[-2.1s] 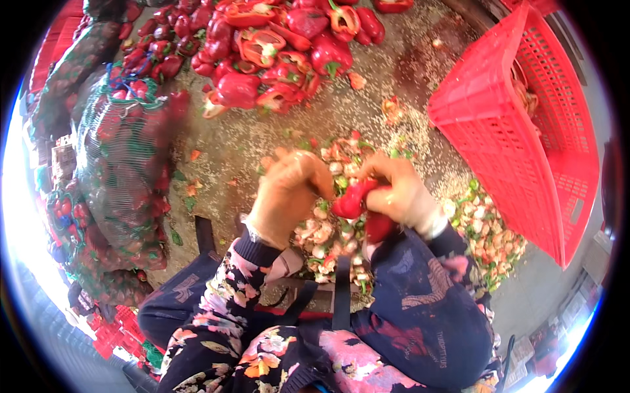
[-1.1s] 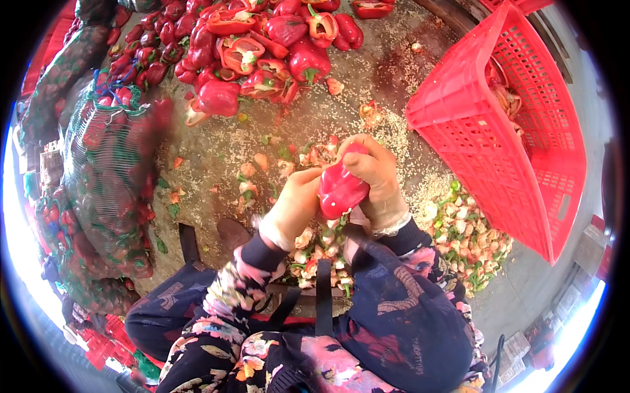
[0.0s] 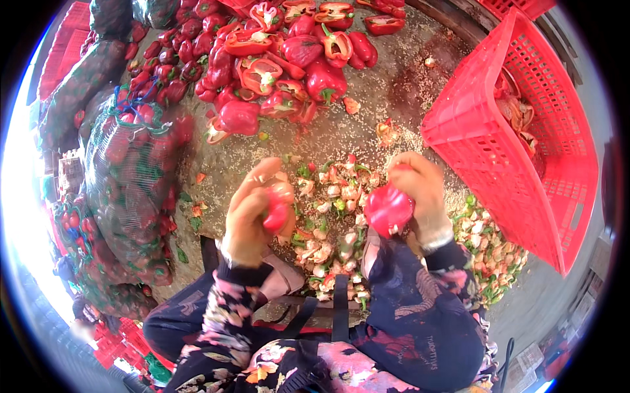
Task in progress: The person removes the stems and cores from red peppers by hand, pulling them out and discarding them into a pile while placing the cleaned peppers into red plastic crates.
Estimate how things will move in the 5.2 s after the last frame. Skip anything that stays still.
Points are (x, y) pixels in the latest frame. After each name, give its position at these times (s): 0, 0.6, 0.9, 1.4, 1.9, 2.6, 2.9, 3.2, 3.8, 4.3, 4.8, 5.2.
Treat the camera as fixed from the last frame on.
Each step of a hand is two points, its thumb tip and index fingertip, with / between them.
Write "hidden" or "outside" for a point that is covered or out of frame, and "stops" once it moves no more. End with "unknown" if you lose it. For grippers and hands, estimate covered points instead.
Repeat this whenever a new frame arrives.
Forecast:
small red pepper piece: (278, 211) (319, 156) (357, 195) (350, 215) hidden hidden hidden hidden hidden hidden hidden hidden
red pepper half: (306, 112) (306, 112) (306, 112) (306, 112) (349, 135) (346, 162) (362, 179) (344, 183) (382, 158) hidden hidden hidden
red pepper half with stem: (280, 105) (280, 105) (280, 105) (280, 105) (280, 105) (280, 105) (280, 105) (280, 105) (280, 105) (275, 103) (349, 193) (399, 179)
left hand: (271, 198)/(286, 178) (312, 143)/(319, 141) (343, 157)/(353, 166) (342, 158)/(338, 159) (345, 163)/(341, 155) (351, 165)/(357, 176) (308, 161)/(314, 163) (316, 148)/(337, 140) (354, 166)/(354, 159) (306, 107)/(289, 98) (358, 190)/(355, 167) (314, 207)/(331, 166)
right hand: (402, 169)/(393, 176) (522, 132)/(539, 123) (343, 179)/(357, 182) (342, 203)/(340, 198) (365, 171)/(363, 153) (354, 192)/(356, 168) (369, 186)/(366, 160) (357, 190)/(352, 169) (403, 176)/(403, 151) (443, 142)/(461, 117) (354, 169)/(352, 171) (397, 156)/(410, 166)

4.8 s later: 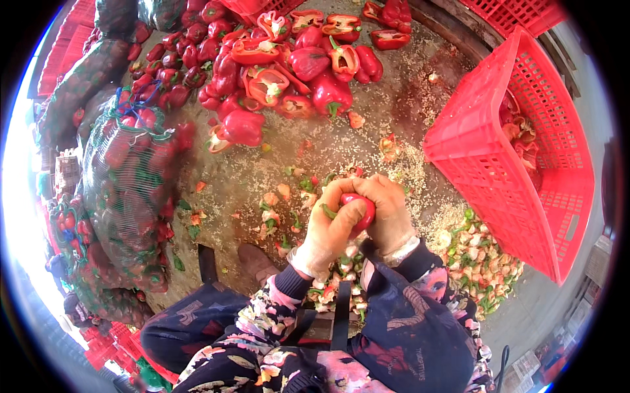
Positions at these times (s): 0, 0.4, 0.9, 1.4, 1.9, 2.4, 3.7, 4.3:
red pepper half with stem: (358, 211) (411, 203) (388, 213) (386, 224) hidden hidden hidden hidden
red pepper half: (295, 106) (295, 106) (297, 101) (390, 186) hidden hidden hidden hidden
red pepper piece: hidden hidden hidden (290, 106) (359, 163) (376, 222) (557, 178) hidden
long red pepper half: hidden hidden hidden hidden (292, 92) (292, 92) (302, 84) (292, 112)
left hand: (363, 206)/(360, 183) (320, 222)/(336, 181) (312, 116)/(302, 108) (302, 130)/(297, 114) (362, 175)/(365, 161) (370, 239)/(365, 220) (289, 105)/(298, 89) (284, 126)/(282, 110)
right hand: (359, 185)/(357, 187) (403, 174)/(415, 184) (387, 196)/(388, 184) (390, 203)/(399, 179) (389, 171)/(397, 152) (371, 183)/(392, 199) (528, 157)/(541, 136) (438, 171)/(443, 159)

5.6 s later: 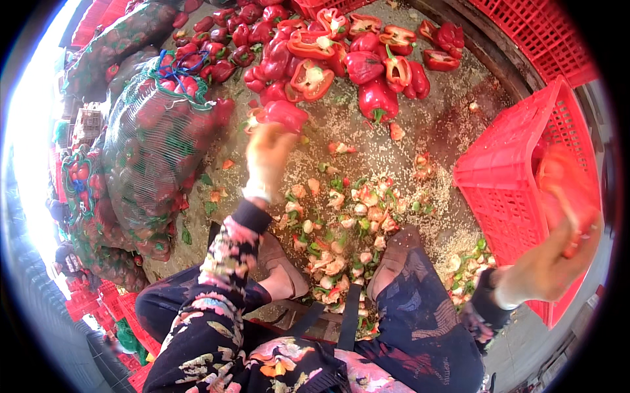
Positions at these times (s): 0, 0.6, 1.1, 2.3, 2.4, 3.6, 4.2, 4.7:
glossy red bell pepper: (285, 116) (307, 132) (392, 188) (413, 195) (412, 198) (429, 231) hidden hidden
red pepper half with stem: hidden hidden hidden (371, 199) (371, 199) (371, 199) (373, 200) (395, 229)
left hand: (300, 137)/(291, 127) (291, 149)/(290, 134) (393, 205)/(381, 154) (396, 205)/(402, 186) (400, 206)/(408, 187) (365, 257)/(371, 230) (331, 165)/(357, 166) (369, 186)/(390, 201)
right hand: (559, 214)/(579, 203) (412, 192)/(414, 175) (376, 217)/(391, 164) (429, 183)/(419, 180) (427, 183)/(417, 181) (438, 188)/(438, 203) (510, 205)/(528, 191) (374, 252)/(380, 219)

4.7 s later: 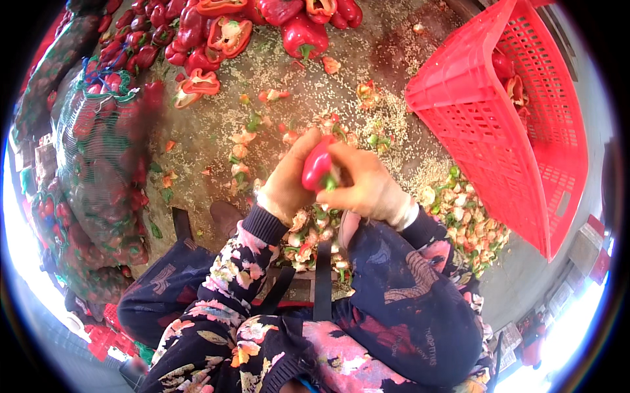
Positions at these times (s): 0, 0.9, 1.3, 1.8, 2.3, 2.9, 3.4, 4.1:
red pepper half with stem: (319, 165) (295, 143) (545, 99) hidden hidden hidden hidden hidden
small red pepper piece: (203, 84) (203, 84) (203, 84) (282, 100) (567, 103) hidden hidden hidden
small orange-red pepper half: (187, 95) (187, 95) (187, 95) (187, 95) (200, 89) (341, 138) (372, 140) (375, 139)
red pepper half with long stem: (321, 8) (321, 8) (321, 8) (321, 8) (321, 8) (321, 8) (321, 8) (373, 98)
left hand: (305, 128)/(332, 139) (280, 113)/(298, 119) (236, 81)/(226, 73) (272, 106)/(270, 98) (186, 107)/(197, 84) (356, 161)/(357, 121) (351, 180)/(366, 157) (367, 101)/(368, 101)
right hand: (323, 199)/(322, 160) (375, 140)/(386, 99) (529, 106)/(547, 89) (315, 129)/(314, 93) (555, 122)/(571, 114) (346, 101)/(351, 117) (373, 95)/(375, 108) (363, 108)/(371, 67)

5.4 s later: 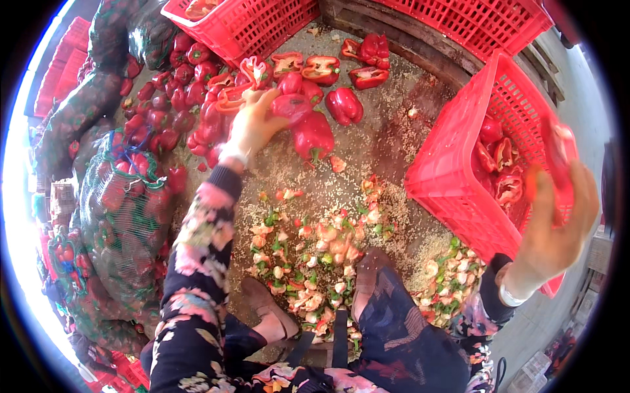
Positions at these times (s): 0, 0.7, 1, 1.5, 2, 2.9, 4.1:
wrinkled dark red pepper: (291, 107) (342, 219) (349, 223) (355, 240) (362, 242) (371, 262) (352, 271)
dark red pepper half: hidden hidden hidden hidden (326, 230) (314, 226) (335, 246)
left hand: (284, 120)/(277, 92) (332, 222)/(323, 200) (335, 218)/(322, 222) (307, 195)/(313, 192) (318, 208)/(321, 206) (375, 281)/(373, 266) (339, 236)/(342, 244)
right hand: (545, 179)/(567, 162) (344, 227)/(349, 200) (347, 226)/(358, 214) (363, 235)/(364, 215) (366, 240)/(362, 220) (365, 233)/(365, 241) (342, 254)/(345, 235)

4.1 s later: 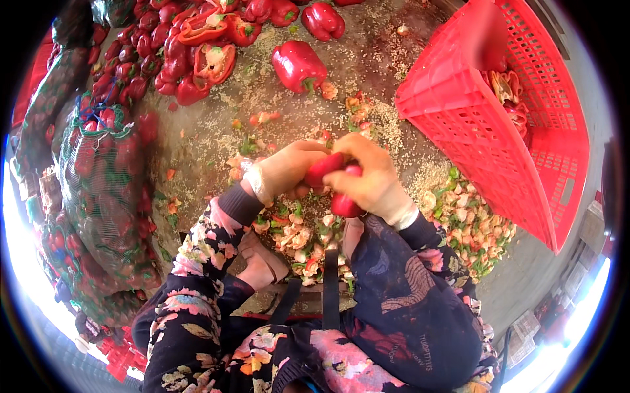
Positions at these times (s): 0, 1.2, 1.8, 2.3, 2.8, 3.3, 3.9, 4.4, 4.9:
wrinkled dark red pepper: (345, 199) (358, 179) (355, 205) (363, 176) (574, 105) hidden hidden hidden hidden
dark red pepper half: (324, 169) (326, 157) (336, 163) (365, 134) (570, 78) hidden hidden hidden hidden
large red bell pepper with green stem: (298, 67) (298, 67) (298, 67) (298, 67) (305, 63) (339, 157) (376, 169) (348, 171) (374, 169)
left hand: (329, 158)/(333, 169) (313, 155)/(333, 143) (341, 189)/(340, 167) (316, 193)/(311, 192) (308, 60)/(283, 58) (323, 143)/(329, 114) (290, 116)/(270, 107) (341, 167)/(339, 143) (293, 151)/(276, 120)
right hand: (333, 178)/(335, 155) (363, 145)/(361, 146) (343, 158)/(332, 142) (372, 128)/(367, 125) (572, 95)/(591, 97) (340, 127)/(346, 129) (416, 123)/(399, 131) (372, 133)/(362, 134) (386, 137)/(387, 133)

